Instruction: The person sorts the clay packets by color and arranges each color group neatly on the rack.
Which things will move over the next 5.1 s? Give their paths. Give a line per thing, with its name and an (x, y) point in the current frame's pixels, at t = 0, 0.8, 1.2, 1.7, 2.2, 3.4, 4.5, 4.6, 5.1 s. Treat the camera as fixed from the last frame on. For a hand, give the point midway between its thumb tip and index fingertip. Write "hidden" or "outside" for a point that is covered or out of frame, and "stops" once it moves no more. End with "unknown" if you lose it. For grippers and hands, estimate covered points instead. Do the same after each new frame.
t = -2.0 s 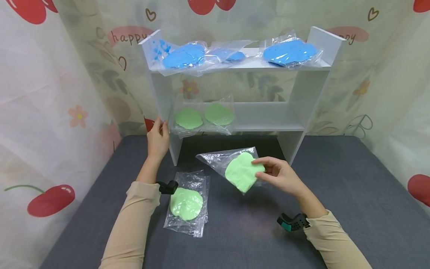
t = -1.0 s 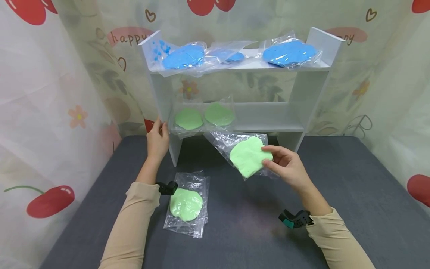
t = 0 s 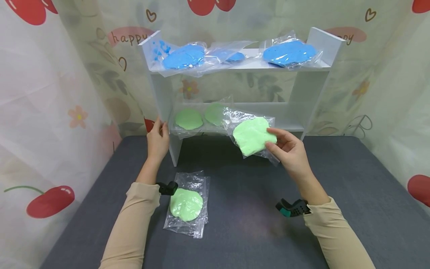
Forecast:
bagged green clay: (253, 136) (255, 126) (256, 123) (257, 119) (258, 117) (255, 117) (251, 118) stops
right hand: (265, 137) (265, 128) (265, 126) (266, 121) (266, 119) (263, 118) (259, 123) stops

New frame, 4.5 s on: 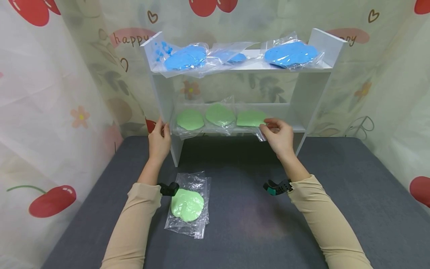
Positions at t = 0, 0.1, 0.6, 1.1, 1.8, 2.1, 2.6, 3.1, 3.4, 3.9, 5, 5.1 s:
right hand: (260, 124) (260, 124) (259, 124) (259, 124) (262, 129) (261, 134) (250, 148) (237, 162) (228, 172) (219, 181) (206, 190) (205, 190)

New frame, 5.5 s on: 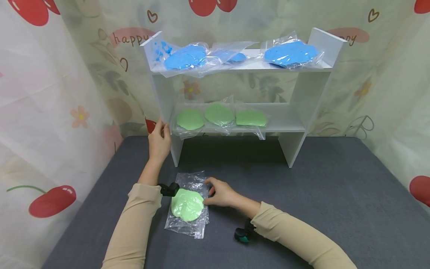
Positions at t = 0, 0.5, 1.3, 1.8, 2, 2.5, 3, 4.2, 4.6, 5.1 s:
bagged green clay: (187, 205) (189, 205) (197, 201) (199, 199) (201, 197) (207, 195) (213, 192) (223, 187) (225, 184) (227, 180)
right hand: (204, 191) (205, 193) (210, 189) (209, 188) (211, 186) (217, 183) (222, 180) (233, 174) (235, 172) (237, 169)

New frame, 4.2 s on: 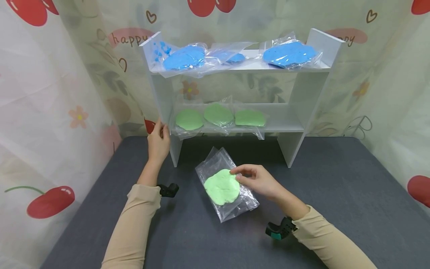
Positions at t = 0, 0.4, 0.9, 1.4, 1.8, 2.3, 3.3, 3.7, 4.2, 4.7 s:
bagged green clay: (222, 187) (224, 184) (226, 181) (228, 176) (230, 171) (234, 164) (243, 153) (246, 150) (252, 146) (256, 142)
right hand: (232, 174) (234, 172) (236, 169) (239, 165) (243, 161) (247, 155) (258, 145) (261, 143) (266, 139) (272, 135)

